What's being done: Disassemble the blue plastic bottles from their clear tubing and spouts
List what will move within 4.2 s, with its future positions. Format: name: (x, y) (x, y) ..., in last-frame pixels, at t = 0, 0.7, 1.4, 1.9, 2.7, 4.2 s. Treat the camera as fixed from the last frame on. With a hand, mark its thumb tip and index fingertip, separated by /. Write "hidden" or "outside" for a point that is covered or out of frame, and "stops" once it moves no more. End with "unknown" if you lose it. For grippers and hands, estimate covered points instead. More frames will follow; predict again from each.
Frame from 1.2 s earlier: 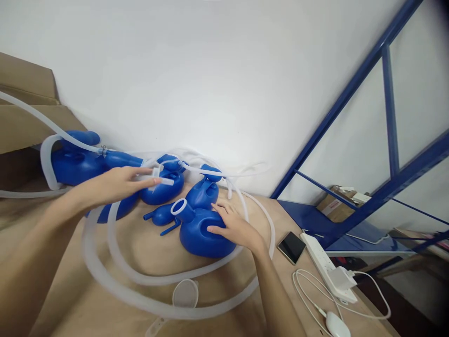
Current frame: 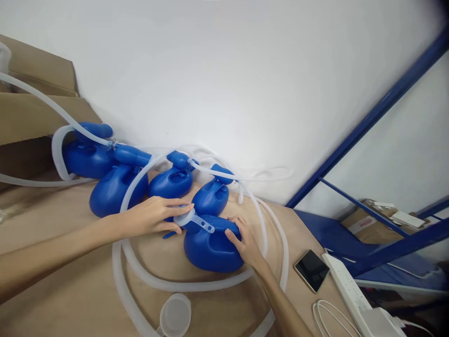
blue plastic bottle with handle: (213, 245) (212, 248) (211, 255) (215, 255) (217, 257) (225, 259)
long clear tubing with end cap: (186, 286) (195, 288) (188, 287) (189, 288) (189, 287) (195, 328)
blue cylindrical spout with handle: (167, 228) (167, 228) (167, 228) (167, 228) (167, 228) (169, 185)
clear round lid with strap: (175, 315) (175, 315) (175, 315) (175, 315) (175, 315) outside
left hand: (181, 234)/(196, 210) (197, 211)/(186, 205) (206, 220)/(204, 223) (206, 219)/(205, 223) (206, 216)/(202, 214) (176, 189)/(170, 172)
right hand: (226, 228)/(226, 228) (225, 230)/(226, 230) (210, 216)/(209, 219) (206, 221)/(206, 218) (205, 221)/(205, 216) (183, 328)/(184, 313)

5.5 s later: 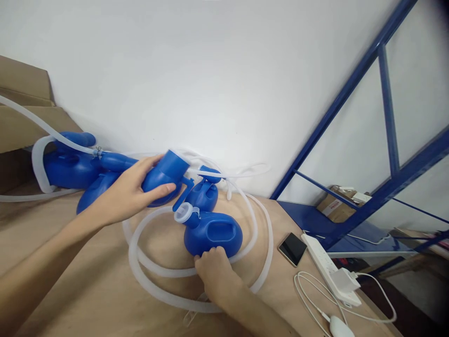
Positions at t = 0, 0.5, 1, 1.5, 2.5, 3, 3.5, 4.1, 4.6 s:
long clear tubing with end cap: (193, 305) (193, 305) (193, 305) (204, 307) (205, 305) (213, 306) (214, 308) (214, 309) (218, 313)
blue cylindrical spout with handle: (165, 175) (172, 187) (173, 194) (175, 198) (162, 204) (141, 184) (137, 173) (159, 187) (165, 196)
clear round lid with strap: (205, 296) (250, 213) (242, 223) (242, 223) (242, 223) (242, 223) (242, 223) (242, 223) hidden
left hand: (176, 185)/(169, 156) (178, 202)/(176, 171) (175, 210)/(178, 177) (179, 213)/(181, 180) (154, 201)/(192, 177) (131, 184)/(154, 143) (130, 146)/(144, 139) (168, 171)/(169, 163) (179, 180)/(178, 173)
right hand: (210, 286)/(201, 272) (257, 208)/(249, 202) (248, 205)/(250, 200) (289, 199)/(289, 198) (328, 243)/(345, 218) (287, 194)/(282, 186) (287, 212)/(282, 210) (289, 213)/(300, 203) (208, 212)/(200, 201)

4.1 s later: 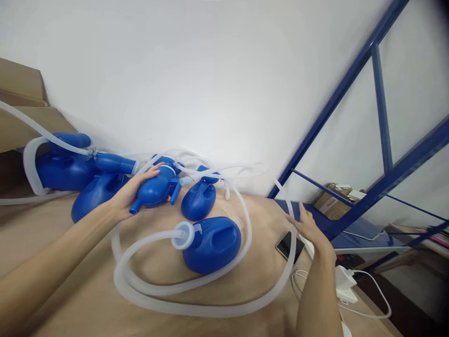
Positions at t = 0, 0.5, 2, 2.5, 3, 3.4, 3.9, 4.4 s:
long clear tubing with end cap: (210, 309) (214, 313) (219, 318) (202, 317) (190, 277) stops
blue cylindrical spout with handle: (155, 188) (160, 197) (186, 213) (186, 210) (187, 208) (188, 206) (178, 204) hidden
left hand: (164, 172)/(165, 163) (175, 180)/(174, 173) (185, 229)/(176, 190) unknown
right hand: (285, 212)/(297, 202) (205, 212)/(197, 201) (229, 196)/(222, 212) (229, 194)/(229, 220) (237, 203)/(227, 220) (231, 202)/(227, 209) (225, 216)/(222, 199) (226, 213)/(236, 188)

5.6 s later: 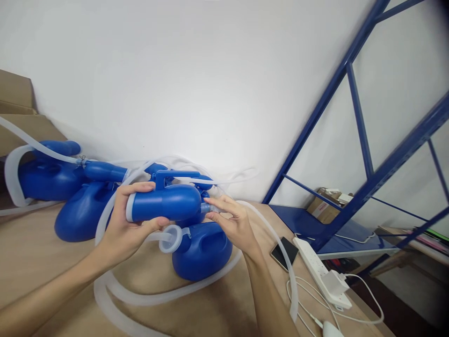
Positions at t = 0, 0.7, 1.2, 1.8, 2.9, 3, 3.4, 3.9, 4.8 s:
blue cylindrical spout with handle: (166, 204) (168, 209) (169, 213) (174, 204) (215, 204) (218, 208) (216, 215) (200, 235) (197, 216)
clear round lid with strap: hidden hidden hidden (231, 227) (190, 207) (191, 213) (189, 213) (168, 240) (174, 204)
left hand: (165, 214)/(148, 188) (170, 227)/(151, 199) (166, 227)/(154, 204) (173, 216)/(167, 189) (203, 218)/(205, 191) (203, 223)/(204, 198) (185, 222)/(202, 206) (196, 244)/(197, 215) (190, 191)/(193, 201)
right hand: (206, 213)/(202, 198) (202, 220)/(199, 204) (215, 213)/(211, 202) (229, 236)/(225, 223) (200, 226)/(221, 188) (206, 230)/(223, 189) (199, 231)/(220, 197) (184, 260)/(198, 208) (183, 236)/(200, 193)

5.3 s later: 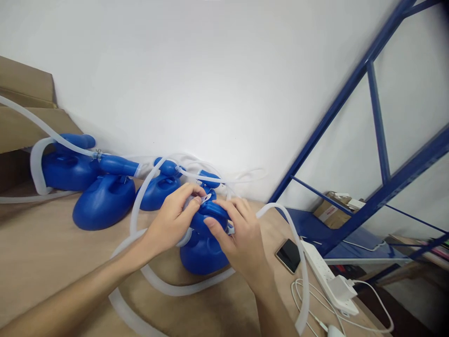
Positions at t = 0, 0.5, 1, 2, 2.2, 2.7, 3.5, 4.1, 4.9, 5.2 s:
blue cylindrical spout with handle: (208, 216) (213, 223) (213, 225) (212, 225) (212, 226) (213, 224) (213, 223) (219, 227) (212, 208) (193, 192)
clear round lid with strap: (191, 202) (198, 216) (197, 220) (196, 221) (197, 223) (196, 222) (198, 218) (214, 222) (190, 202) (176, 186)
left hand: (199, 195)/(204, 199) (207, 209)/(212, 209) (207, 215)/(212, 212) (207, 213)/(209, 218) (208, 214)/(210, 217) (208, 213)/(212, 215) (210, 212)/(214, 213) (210, 215)/(214, 219) (209, 218)/(205, 192) (193, 195)/(186, 177)
right hand: (206, 218)/(210, 201) (216, 211)/(210, 202) (214, 214)/(208, 205) (215, 220)/(208, 206) (216, 224)/(208, 204) (214, 224)/(208, 205) (217, 221)/(208, 202) (217, 227)/(214, 199) (227, 211)/(225, 189) (227, 234)/(226, 204)

